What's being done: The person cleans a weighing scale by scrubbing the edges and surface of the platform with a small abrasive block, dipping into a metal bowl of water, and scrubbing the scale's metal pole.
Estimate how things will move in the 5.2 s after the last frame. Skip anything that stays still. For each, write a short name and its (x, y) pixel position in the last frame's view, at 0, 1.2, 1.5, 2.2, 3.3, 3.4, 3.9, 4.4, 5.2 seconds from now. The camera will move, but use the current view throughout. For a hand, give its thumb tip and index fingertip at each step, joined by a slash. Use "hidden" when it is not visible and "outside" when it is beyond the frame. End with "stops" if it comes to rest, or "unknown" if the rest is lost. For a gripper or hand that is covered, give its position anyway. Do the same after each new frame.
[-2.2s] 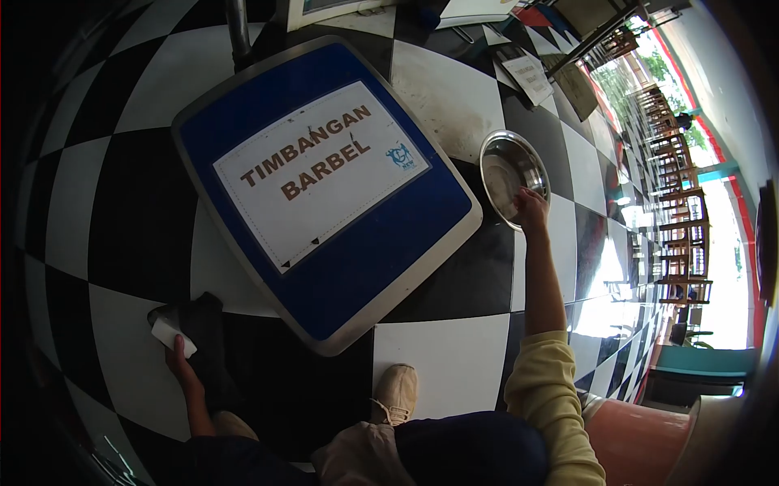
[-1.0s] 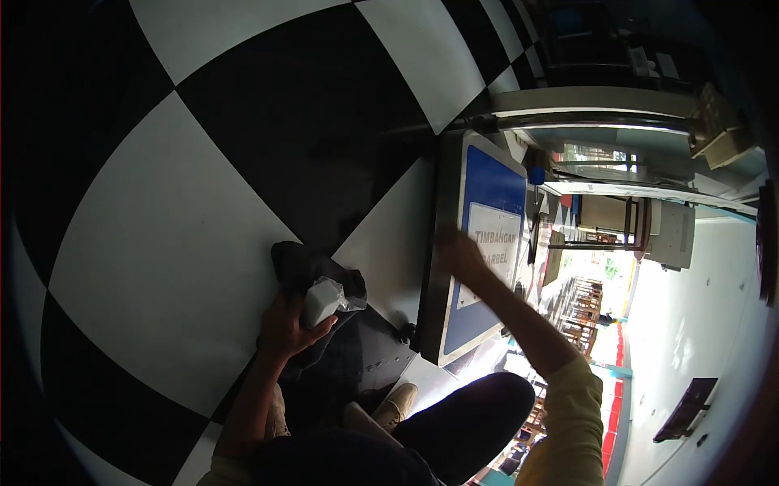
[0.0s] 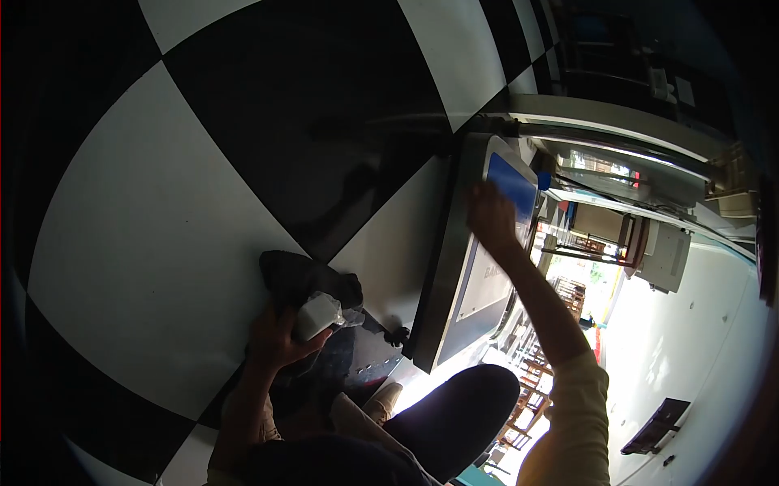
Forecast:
right hand: (475, 201)/(473, 200) (462, 156)/(462, 152) (457, 198)/(456, 192) (465, 207)/(464, 200) (468, 153)/(467, 149) (461, 169)/(460, 166) (436, 270)/(435, 257) (472, 203)/(470, 198) (431, 294)/(432, 290)

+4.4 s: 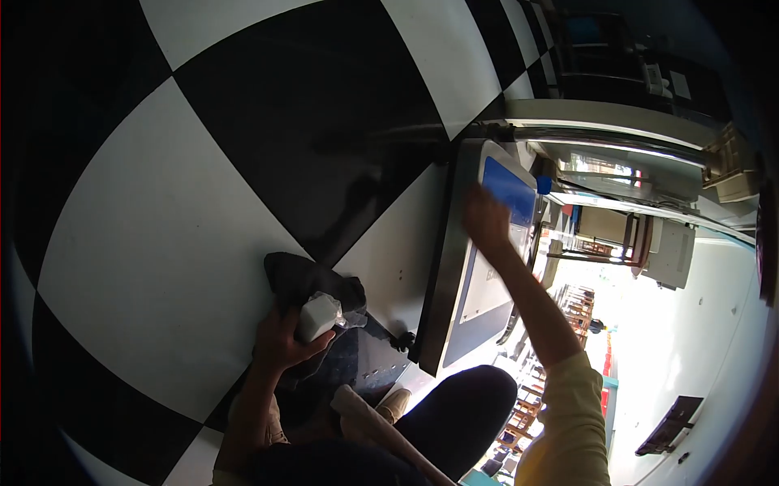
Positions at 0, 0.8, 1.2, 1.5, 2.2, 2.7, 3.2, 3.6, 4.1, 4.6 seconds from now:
white sponge block in plastic wrap: (320, 316) (318, 313) (317, 312) (317, 314) (316, 311) (315, 311) (312, 309) (308, 307) (312, 305) (350, 335)
dark grey cloth: (302, 283) (301, 281) (302, 281) (302, 282) (303, 281) (304, 280) (330, 327) (333, 327) (333, 325) (355, 332)
left hand: (329, 334)/(302, 306) (329, 334)/(307, 302) (331, 334)/(306, 307) (332, 334)/(307, 305) (332, 333)/(307, 303) (332, 332)/(307, 302) (328, 330)/(306, 301) (325, 329)/(305, 300) (327, 322)/(306, 292) (381, 352)/(320, 315)
right hand: (469, 206)/(468, 201) (433, 297)/(434, 293) (442, 308)/(443, 302) (443, 328)/(442, 320) (424, 341)/(425, 336) (419, 374)/(419, 370) (455, 347)/(451, 344) (454, 346)/(452, 344) (453, 377)/(458, 373) (508, 320)/(506, 317)

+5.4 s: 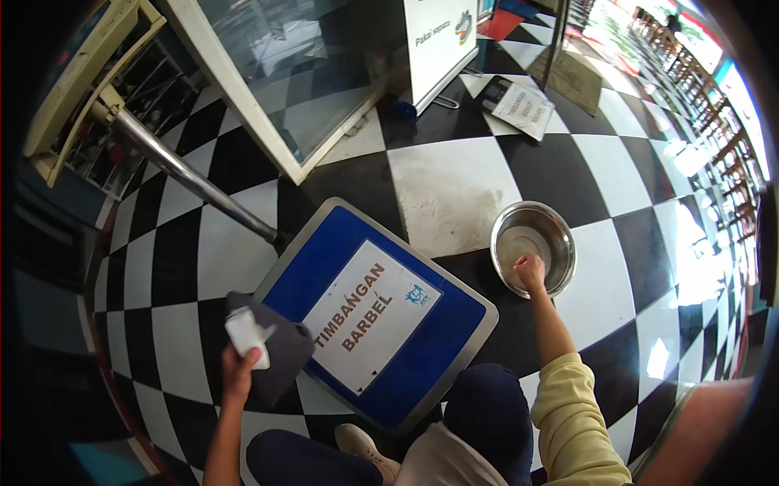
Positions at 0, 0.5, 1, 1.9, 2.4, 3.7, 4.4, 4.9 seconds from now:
white sponge block in plastic wrap: (247, 337) (377, 279) (378, 286) (348, 295) (346, 303) (346, 313) stops
dark grey cloth: (280, 349) (356, 269) (366, 263) (343, 266) (338, 273) (336, 283) stops
small abrasive sponge piece: hidden hidden hidden (499, 303) (485, 289) (469, 274) (447, 258) (461, 273)
left hand: (256, 351)/(255, 335) (387, 296)/(368, 281) (394, 300)/(373, 278) (364, 306)/(343, 287) (362, 314)/(337, 288) (360, 323)/(345, 303) (362, 324)/(357, 314) (360, 327)/(353, 315)
right hand: (517, 265)/(517, 263) (521, 264)/(522, 260) (517, 266)/(514, 263) (501, 302)/(498, 303) (490, 295)/(487, 292) (481, 279)/(472, 279) (460, 268)/(450, 262) (476, 281)/(465, 276)

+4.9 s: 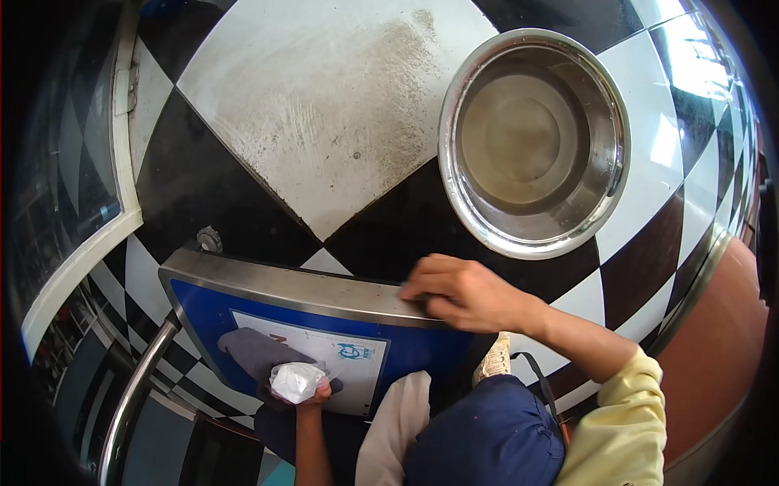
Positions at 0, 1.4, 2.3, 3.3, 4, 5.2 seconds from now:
white sponge block in plastic wrap: (296, 382) (318, 377) (318, 378) (317, 380) (315, 381) (311, 380)
dark grey cloth: (259, 355) (276, 352) (274, 353) stops
small abrasive sponge piece: (404, 293) (303, 311) (233, 270) (172, 272) (197, 259) (212, 279)
left hand: (317, 383)/(302, 360) (323, 378)/(299, 358) (318, 377)/(283, 359) (318, 377)/(284, 357) (321, 376)/(287, 355) (323, 382)/(292, 359)
right hand: (440, 302)/(414, 292) (341, 326)/(310, 315) (247, 265)/(237, 267) (184, 266)/(176, 273) (199, 254)/(196, 255) (227, 274)/(218, 278)

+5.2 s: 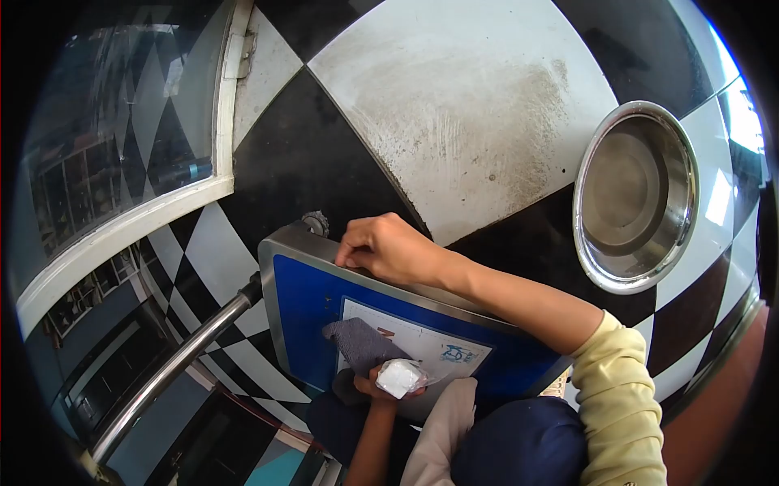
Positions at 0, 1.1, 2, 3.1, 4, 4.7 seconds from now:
white sponge block in plastic wrap: (398, 378) (392, 373) (386, 369) (387, 368) (381, 365) (405, 368)
small abrasive sponge piece: (341, 262) (498, 311) (512, 302) (563, 321) (582, 343) (385, 293)
right hand: (359, 261)/(348, 263) (512, 309)/(505, 310) (525, 305)/(517, 305) (573, 325)/(568, 322) (582, 353)/(582, 349) (399, 293)/(390, 292)

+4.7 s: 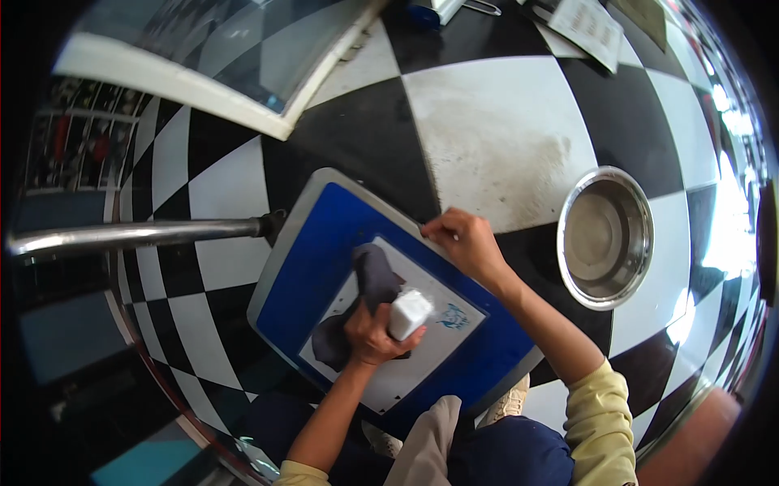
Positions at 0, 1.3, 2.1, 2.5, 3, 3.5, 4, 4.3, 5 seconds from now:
white sponge block in plastic wrap: (409, 313) (401, 318) (398, 325) (406, 312) (405, 307) (390, 322) (371, 289) (366, 281) (364, 290)
dark grey cloth: (365, 295) (346, 322) (344, 337) (345, 330) (341, 336) (352, 329) (368, 338) (372, 341) (378, 346)
small abrasive sponge piece: (424, 231) (315, 179) (308, 198) (305, 206) (320, 188) (308, 195) hidden hidden hidden
left hand: (424, 326)/(394, 310) (402, 332)/(377, 321) (406, 335)/(380, 312) (411, 332)/(384, 308) (417, 326)/(385, 309) (396, 337)/(373, 314) (378, 323)/(371, 286) (369, 317)/(372, 279) (378, 300)/(355, 281)
right hand: (434, 234)/(429, 230) (321, 177)/(318, 179) (294, 222)/(295, 221) (294, 199)/(298, 196) (306, 177)/(311, 178) (298, 186)/(306, 182) (253, 283)/(257, 279) (248, 288)/(253, 284) (240, 312)/(241, 312)

